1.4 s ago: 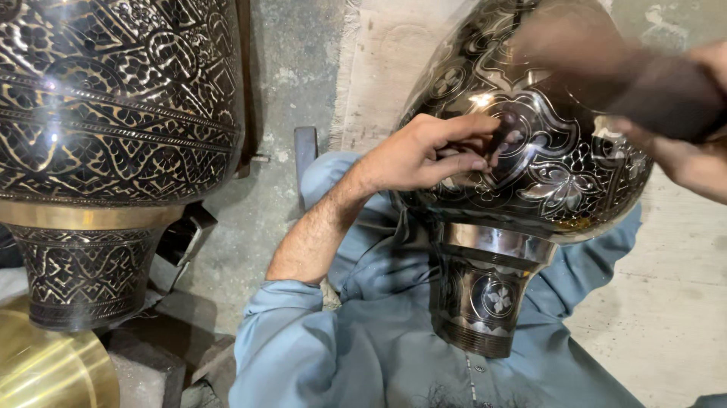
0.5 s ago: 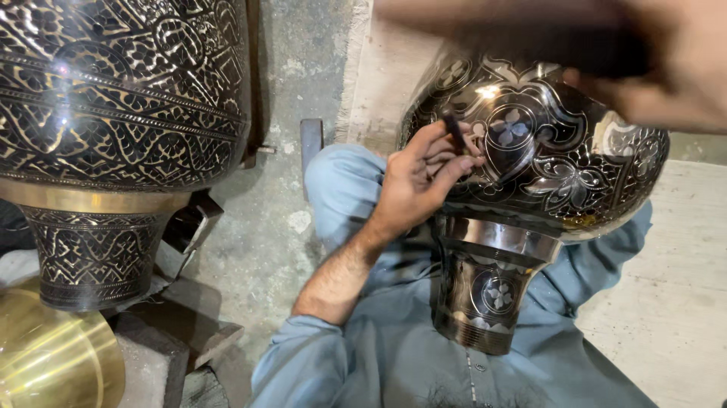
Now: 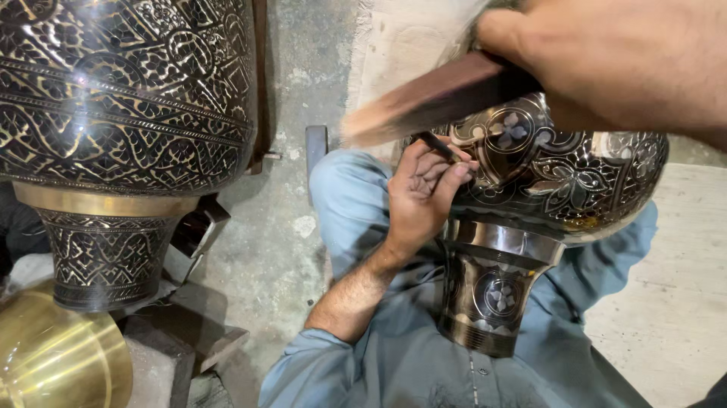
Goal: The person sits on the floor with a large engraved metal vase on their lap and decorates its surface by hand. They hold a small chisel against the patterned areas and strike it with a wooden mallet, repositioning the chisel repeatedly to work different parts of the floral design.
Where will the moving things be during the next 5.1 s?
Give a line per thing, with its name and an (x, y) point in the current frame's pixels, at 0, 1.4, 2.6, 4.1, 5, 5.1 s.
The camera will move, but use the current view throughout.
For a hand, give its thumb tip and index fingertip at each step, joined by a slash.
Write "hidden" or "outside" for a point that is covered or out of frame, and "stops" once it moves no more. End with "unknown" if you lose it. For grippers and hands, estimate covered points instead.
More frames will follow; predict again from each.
wooden mallet stick: (488, 82) (693, 205) (592, 93) (401, 121) (627, 145) (676, 132)
small metal chisel: (441, 148) (515, 182) (465, 153) (425, 180) (490, 181) (499, 181)
left hand: (461, 168)/(448, 140) (486, 192)/(520, 173) (462, 176)/(465, 141) (452, 188)/(433, 175) (475, 201)/(489, 178) (476, 201)/(494, 170)
right hand: (559, 89)/(529, 55) (651, 199)/(667, 161) (616, 134)/(578, 73) (449, 130)/(451, 93) (646, 165)/(629, 109) (646, 190)/(639, 136)

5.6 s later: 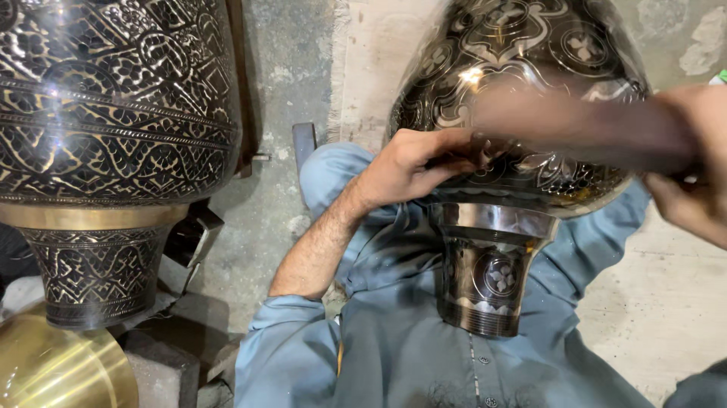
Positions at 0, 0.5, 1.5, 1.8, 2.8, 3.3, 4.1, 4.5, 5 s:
wooden mallet stick: (636, 130) (688, 178) (605, 104) (530, 25) (455, 95) (456, 96) (438, 84) (532, 93) (694, 195)
small metal chisel: (477, 150) (505, 166) (426, 138) (427, 140) (416, 168) (420, 164) (427, 157) (453, 155) (517, 176)
left hand: (465, 168)/(477, 139) (474, 174)/(513, 152) (445, 161)/(436, 129) (444, 160)/(436, 129) (444, 171)/(425, 161) (442, 176)/(418, 168) (454, 167)/(441, 152) (464, 169)/(467, 146) (476, 180)/(508, 158)
right hand: (649, 165)/(651, 110) (661, 179)/(671, 143) (645, 132)/(630, 86) (556, 73)/(530, 35) (522, 77)/(502, 51) (436, 132)/(440, 102) (481, 82)/(461, 43) (600, 112)/(552, 57) (669, 190)/(684, 147)

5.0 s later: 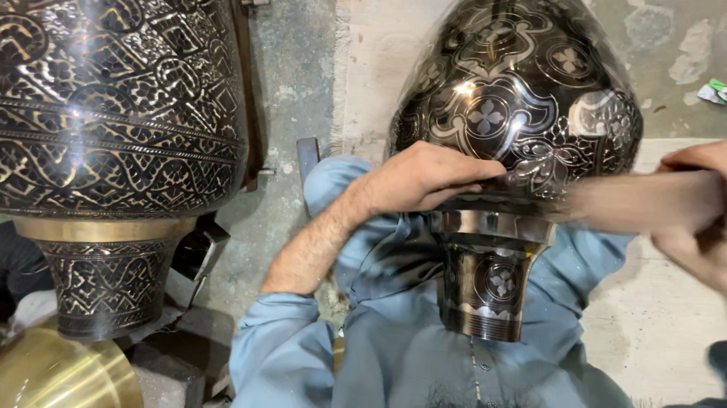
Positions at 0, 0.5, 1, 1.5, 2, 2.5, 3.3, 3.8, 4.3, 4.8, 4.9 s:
wooden mallet stick: (682, 201) (625, 233) (597, 220) (632, 238) (601, 262) (613, 293) (678, 265) (645, 252) (627, 222) (617, 232) (623, 257)
small metal chisel: (509, 185) (499, 207) (511, 182) (519, 200) (510, 223) (503, 233) (511, 187) (512, 193) (504, 189) (507, 203) (506, 211)
left hand: (470, 189)/(499, 168) (475, 195)/(520, 196) (479, 190)/(517, 175) (477, 198)/(517, 190) (467, 197)/(509, 211) (468, 202)/(507, 218) (469, 185)/(514, 175) (468, 191)/(515, 182) (471, 187)/(513, 180) (469, 195)/(514, 190) (464, 192)/(511, 197)
right hand: (658, 196)/(668, 155) (620, 220)/(647, 209) (596, 244)/(623, 215) (603, 239)/(639, 218) (605, 239)/(626, 238) (587, 234)/(609, 231) (602, 244)/(634, 228) (608, 237)/(649, 218) (621, 234)/(648, 211) (584, 236)/(622, 221) (583, 239)/(625, 228)

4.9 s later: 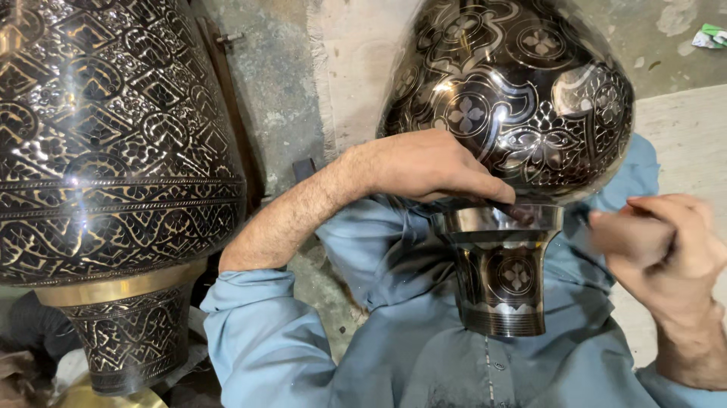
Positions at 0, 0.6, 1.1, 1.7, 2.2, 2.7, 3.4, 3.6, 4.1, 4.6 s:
wooden mallet stick: (642, 238) (637, 287) (590, 207) (696, 244) (645, 197) (641, 147) (427, 122) (472, 111) (643, 59) (631, 106)
small metal chisel: (511, 211) (510, 233) (521, 183) (533, 205) (517, 188) (460, 158) (430, 174) (440, 171) (473, 163) (476, 163)
left hand: (466, 198)/(513, 197) (473, 199)/(516, 216) (495, 197)/(541, 176) (483, 192)/(533, 190) (467, 191)/(522, 174) (465, 177)/(468, 143) (455, 182)/(443, 168) (464, 180)/(451, 162) (475, 182)/(480, 155) (475, 178)/(477, 156)
right hand: (597, 224)/(638, 207) (603, 222)/(623, 217) (586, 226)/(617, 214) (626, 215)/(662, 204) (642, 208)/(658, 192) (642, 174)/(655, 133) (503, 114)/(475, 80) (548, 96)/(510, 71) (632, 123)/(604, 74) (679, 122)/(648, 78)

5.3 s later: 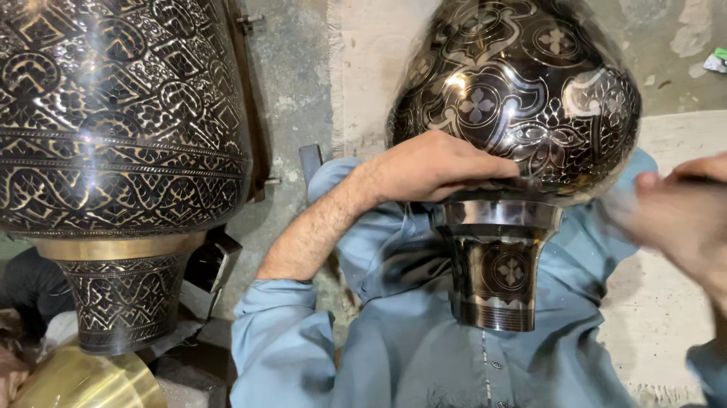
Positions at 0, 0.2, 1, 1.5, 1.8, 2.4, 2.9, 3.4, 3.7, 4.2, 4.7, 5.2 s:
wooden mallet stick: (687, 210) (700, 241) (595, 208) (625, 222) (633, 197) (651, 187) (663, 115) (497, 80) (461, 97) (532, 70) (491, 102) (532, 97)
small metal chisel: (517, 182) (525, 190) (535, 192) (526, 199) (535, 179) (507, 168) (471, 149) (433, 166) (436, 160) (439, 164) (444, 159) (461, 157)
left hand: (470, 184)/(515, 167) (470, 189)/(524, 179) (486, 188)/(533, 184) (488, 192)/(531, 192) (495, 185)/(540, 173) (482, 172)/(512, 153) (463, 168)/(476, 138) (462, 171)/(445, 156) (461, 169)/(452, 153) (464, 170)/(454, 151) (464, 169)/(452, 151) (473, 168)/(477, 151)
right hand: (651, 192)/(671, 176) (638, 202)/(654, 208) (582, 227)/(612, 213) (617, 224)/(639, 215) (601, 210)/(636, 203) (654, 198)/(669, 179) (648, 136)/(646, 104) (572, 87)/(547, 52) (500, 90)/(486, 49) (591, 70)/(558, 35) (529, 88)/(517, 56) (598, 94)/(572, 61)

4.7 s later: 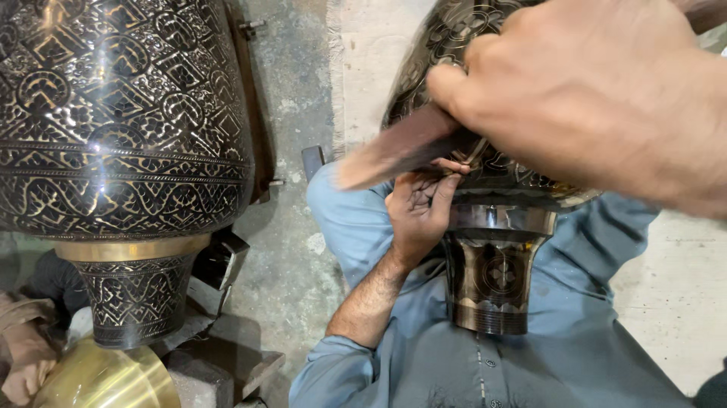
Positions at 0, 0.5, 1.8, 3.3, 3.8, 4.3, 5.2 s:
wooden mallet stick: (466, 119) (510, 112) (702, 232) (615, 169) (645, 164) (599, 95) (460, 83)
small metal chisel: (432, 169) (448, 167) (518, 192) (518, 163) (506, 164) (457, 153) (420, 175)
left hand: (452, 178)/(440, 161) (460, 178)/(463, 162) (472, 194)/(516, 177) (483, 174)/(525, 153) (480, 173)/(511, 151) (457, 173)/(462, 148) (449, 175)/(428, 168)
right hand: (502, 106)/(489, 76) (574, 110)/(546, 79) (637, 184)/(663, 181) (625, 189)/(642, 170) (645, 184)/(656, 148) (619, 125)/(600, 74) (463, 97)/(483, 81)

